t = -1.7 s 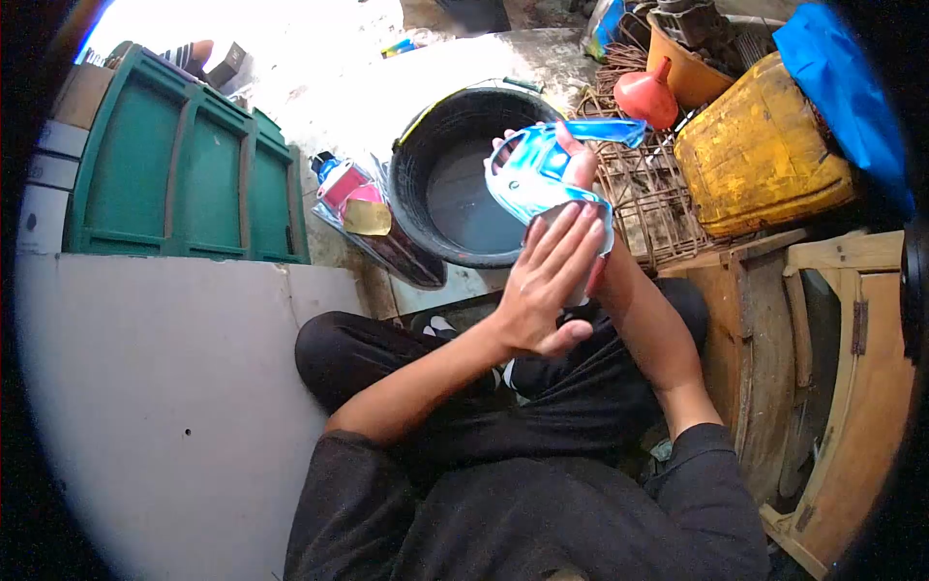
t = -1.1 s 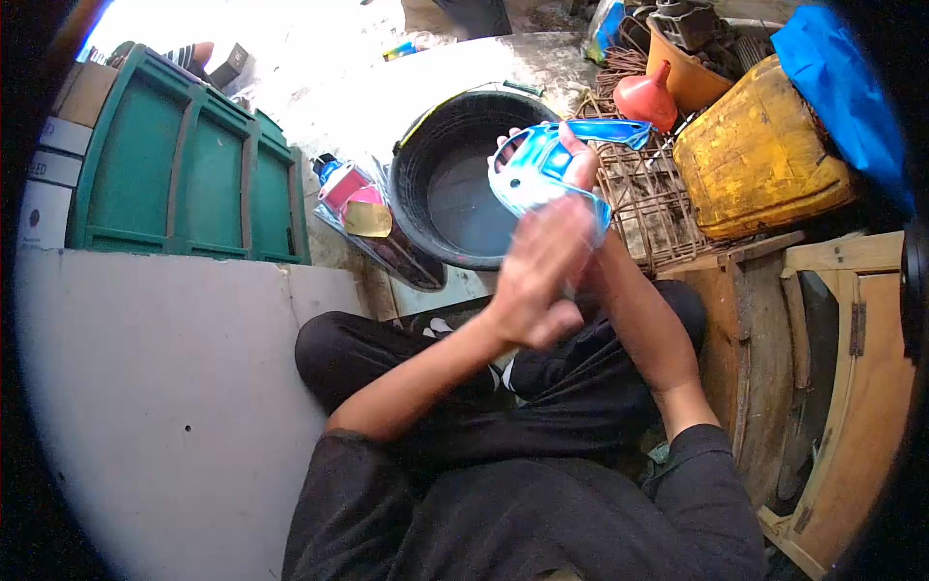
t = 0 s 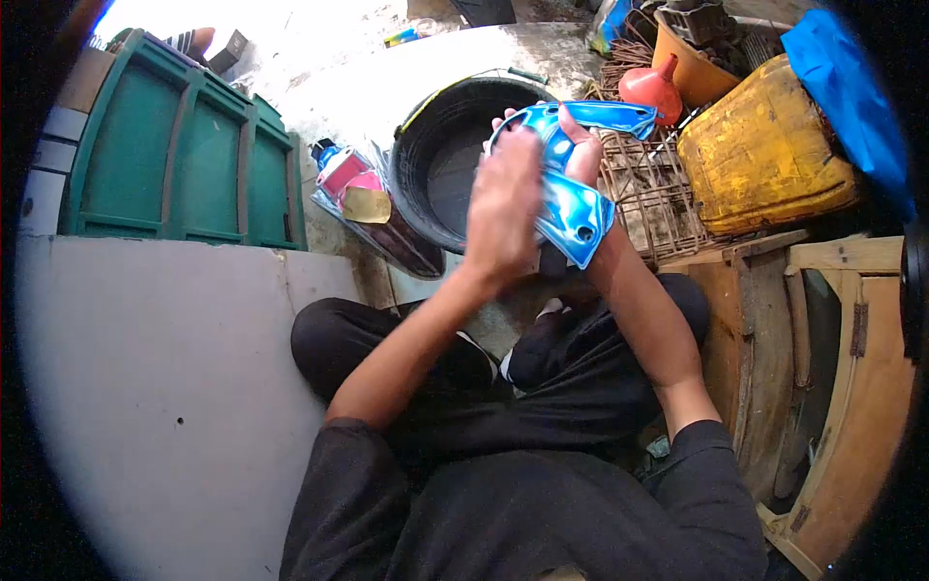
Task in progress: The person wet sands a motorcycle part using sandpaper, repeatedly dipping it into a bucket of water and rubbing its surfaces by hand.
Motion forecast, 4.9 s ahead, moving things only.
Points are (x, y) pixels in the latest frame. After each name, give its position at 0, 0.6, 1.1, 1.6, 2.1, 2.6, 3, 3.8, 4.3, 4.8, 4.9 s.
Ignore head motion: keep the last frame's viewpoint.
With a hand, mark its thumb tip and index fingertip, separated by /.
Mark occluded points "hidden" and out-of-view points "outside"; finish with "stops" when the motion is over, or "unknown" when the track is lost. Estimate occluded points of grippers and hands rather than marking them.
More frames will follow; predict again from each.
glossy blue motorcycle cover: (555, 167) (545, 142) (552, 146) (548, 147) (550, 164) (546, 173) (548, 169) (542, 152) (546, 144) (536, 153) (533, 153)
small gray sandpaper piece: (607, 256) (598, 223) (581, 219) (562, 215) (534, 200) (502, 184) (504, 154) (577, 235) hidden hidden hidden
left hand: (548, 196)/(534, 138) (590, 272)/(593, 202) (563, 210)/(531, 138) (567, 247)/(565, 172) (525, 228)/(538, 165) (503, 211)/(524, 163) (492, 178)/(512, 135) (563, 243)/(582, 198) (555, 213)/(527, 147) (513, 159)/(477, 112) (520, 172)/(486, 122)
right hand: (554, 106)/(525, 111) (552, 90)/(512, 88) (559, 97)/(528, 76) (566, 100)/(536, 93) (545, 103)/(492, 101) (540, 110)/(510, 115) (532, 113)/(509, 117) (556, 106)/(516, 110) (558, 102)/(520, 101) (538, 117)/(505, 105) (536, 114)/(510, 97)

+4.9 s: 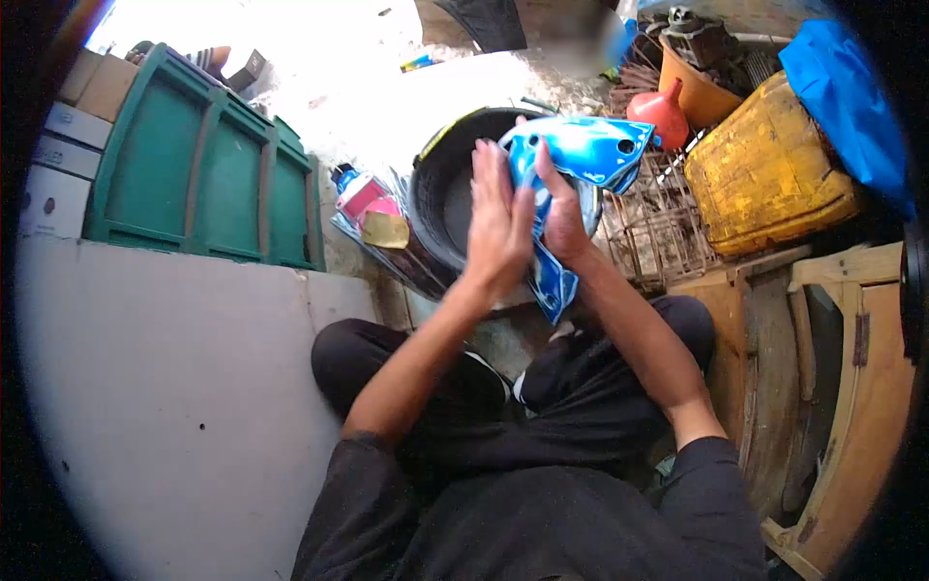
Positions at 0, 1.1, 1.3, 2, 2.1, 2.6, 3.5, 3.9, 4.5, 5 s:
glossy blue motorcycle cover: (546, 183) (525, 203) (534, 188) (522, 194) (540, 187) (545, 179) (547, 186) (553, 175) (541, 181) (529, 205)
left hand: (533, 202)/(502, 154) (503, 188)/(479, 146) (506, 190)/(478, 151) (507, 195)/(479, 166) (508, 199)/(483, 167) (535, 224)/(501, 177) (557, 231)/(522, 166) (567, 245)/(538, 186) (536, 214)/(494, 157) (516, 206)/(482, 167)
right hand: (548, 146)/(523, 129) (513, 182)/(489, 169) (517, 172)/(485, 161) (505, 178)/(483, 167) (517, 168)/(489, 160) (521, 169)/(488, 168) (537, 144)/(495, 170) (565, 131)/(531, 137) (535, 158)/(484, 166) (542, 157)/(491, 175)

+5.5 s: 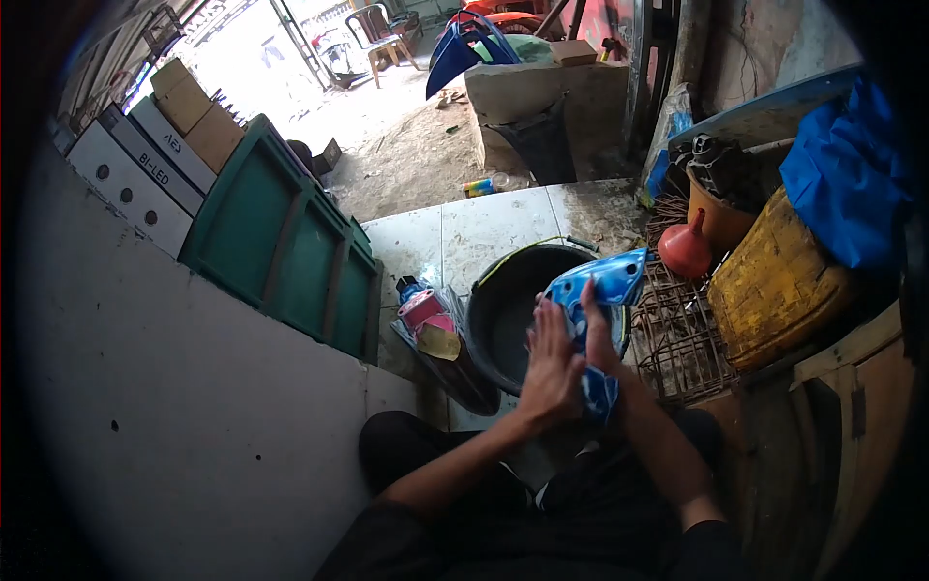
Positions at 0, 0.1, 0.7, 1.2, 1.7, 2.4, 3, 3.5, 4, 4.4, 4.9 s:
glossy blue motorcycle cover: (578, 320) (565, 330) (571, 329) (567, 333) (577, 318) (571, 318) (569, 316) (566, 330) (571, 323) (572, 322) (567, 337)
left hand: (581, 355)/(550, 306) (551, 324)/(530, 286) (566, 339)/(539, 300) (558, 331)/(538, 295) (581, 353)/(553, 310) (575, 340)/(543, 301) (601, 385)/(569, 337) (559, 319)/(530, 287) (580, 361)/(552, 321) (580, 356)/(549, 316) (557, 327)/(538, 294)
right hand: (592, 283)/(546, 295) (568, 303)/(536, 298) (574, 294)/(538, 299) (575, 283)/(530, 300) (586, 277)/(545, 293) (577, 278)/(533, 299) (581, 269)/(542, 305) (566, 285)/(528, 294) (578, 279)/(549, 292) (586, 283)/(567, 282) (575, 294)/(541, 298)

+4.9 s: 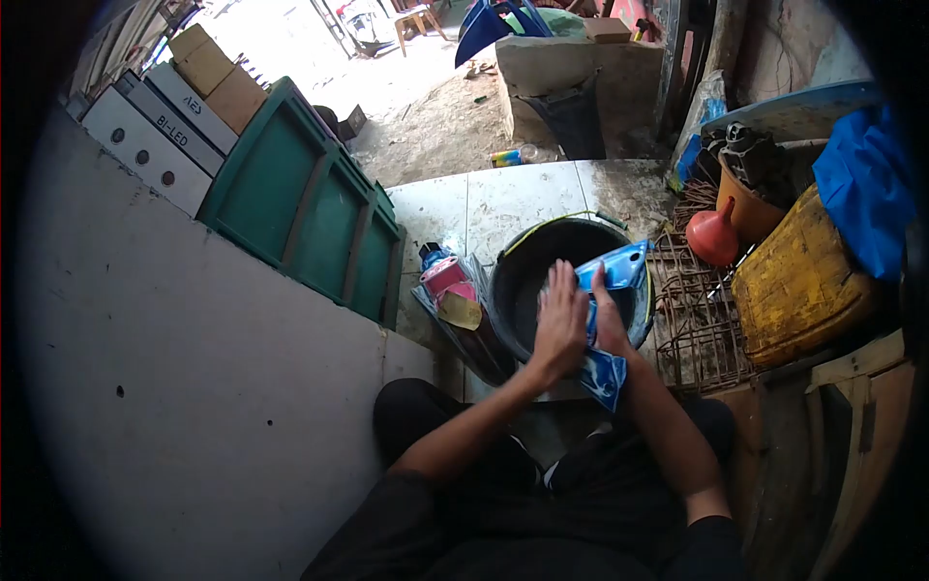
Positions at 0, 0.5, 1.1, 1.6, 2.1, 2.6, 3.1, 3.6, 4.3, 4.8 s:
glossy blue motorcycle cover: (592, 314) (603, 302) (606, 301) (590, 312) (593, 313) (604, 299) (597, 304) (607, 297) (617, 293) (619, 288)
small gray sandpaper piece: hidden hidden hidden hidden hidden hidden hidden (557, 297) (571, 302) (583, 306)
left hand: (584, 302)/(566, 267) (599, 319)/(582, 280) (602, 325)/(584, 285) (582, 297)/(562, 262) (579, 297)/(565, 262) (600, 316)/(580, 275) (586, 293)/(560, 256) (605, 319)/(577, 274) (603, 332)/(602, 288) (616, 361)/(616, 308)
right hand: (603, 270)/(568, 272) (613, 265)/(573, 269) (625, 268)/(587, 269) (604, 271)/(564, 272) (609, 268)/(568, 268) (612, 264)/(574, 266) (617, 256)/(572, 265) (633, 251)/(598, 254) (642, 253)/(606, 259) (660, 248)/(621, 250)

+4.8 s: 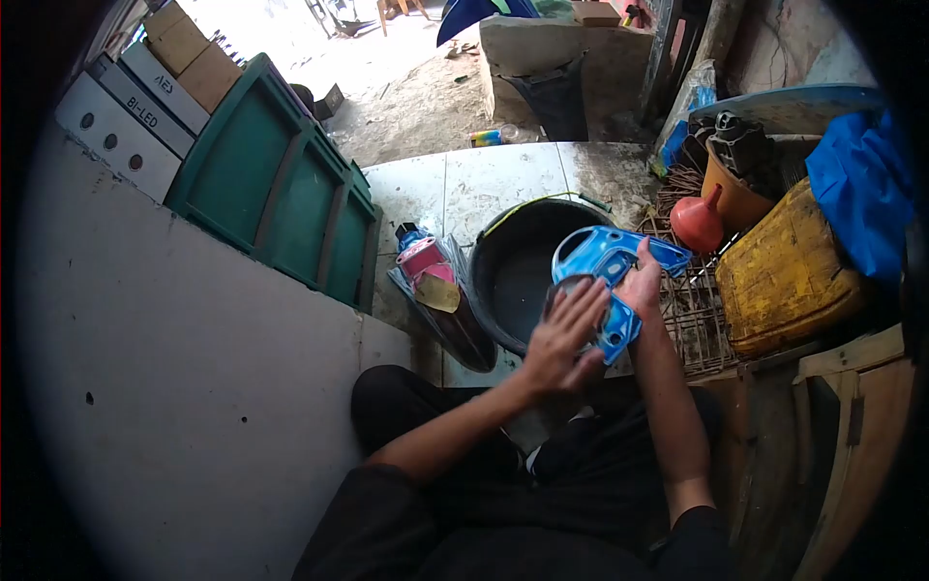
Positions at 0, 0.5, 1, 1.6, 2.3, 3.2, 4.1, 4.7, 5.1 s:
small gray sandpaper piece: (569, 290) (546, 268) (597, 306) (591, 317) (593, 324) (582, 321) hidden hidden hidden
left hand: (603, 348)/(604, 293) (583, 301)/(578, 258) (613, 371)/(623, 314) (613, 374)/(625, 320) (615, 374)/(630, 336) (603, 344)/(607, 287) (586, 317)/(600, 285) (580, 309)/(588, 272) (582, 326)/(598, 295)
right hand: (647, 232)/(607, 233) (630, 235)/(597, 236) (621, 239)/(588, 243) (632, 236)/(594, 240) (634, 241)/(599, 244) (635, 236)/(594, 237) (629, 240)/(589, 247) (633, 238)/(592, 241) (617, 246)/(583, 253)

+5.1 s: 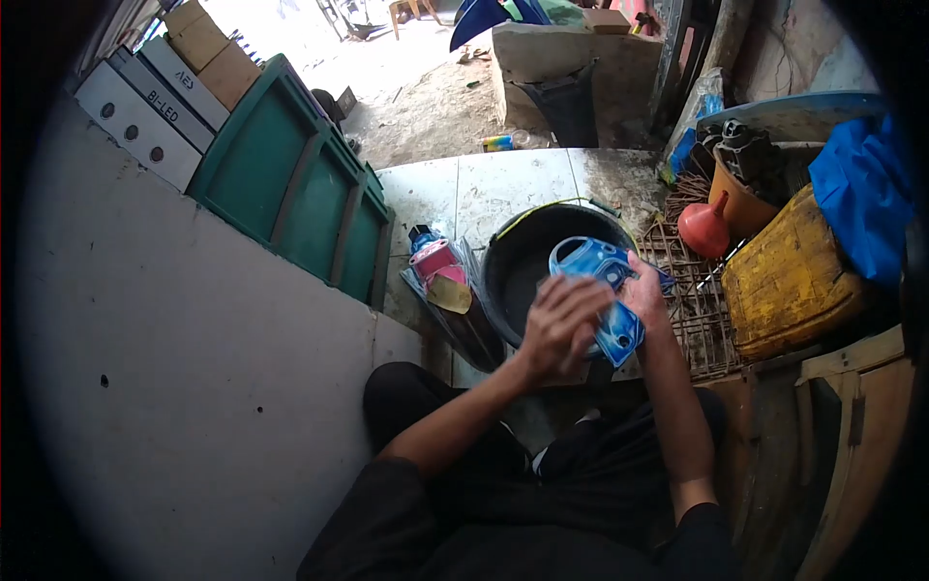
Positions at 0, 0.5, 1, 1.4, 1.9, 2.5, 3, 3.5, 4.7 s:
small gray sandpaper piece: hidden (563, 285) (577, 301) (589, 315) hidden hidden (605, 340) hidden hidden
left hand: (592, 324)/(608, 295) (600, 324)/(616, 301) (598, 329)/(618, 309) (608, 348)/(627, 334) (571, 283)/(584, 268) (590, 306)/(598, 278) (624, 392)/(646, 359) (612, 339)/(624, 305) (612, 342)/(629, 316)
right hand: (626, 250)/(593, 256) (625, 250)/(596, 253) (623, 252)/(592, 257) (620, 254)/(599, 258) (601, 247)/(590, 256) (609, 238)/(601, 265) (611, 236)/(606, 267) (629, 230)/(615, 263) (623, 230)/(610, 243)

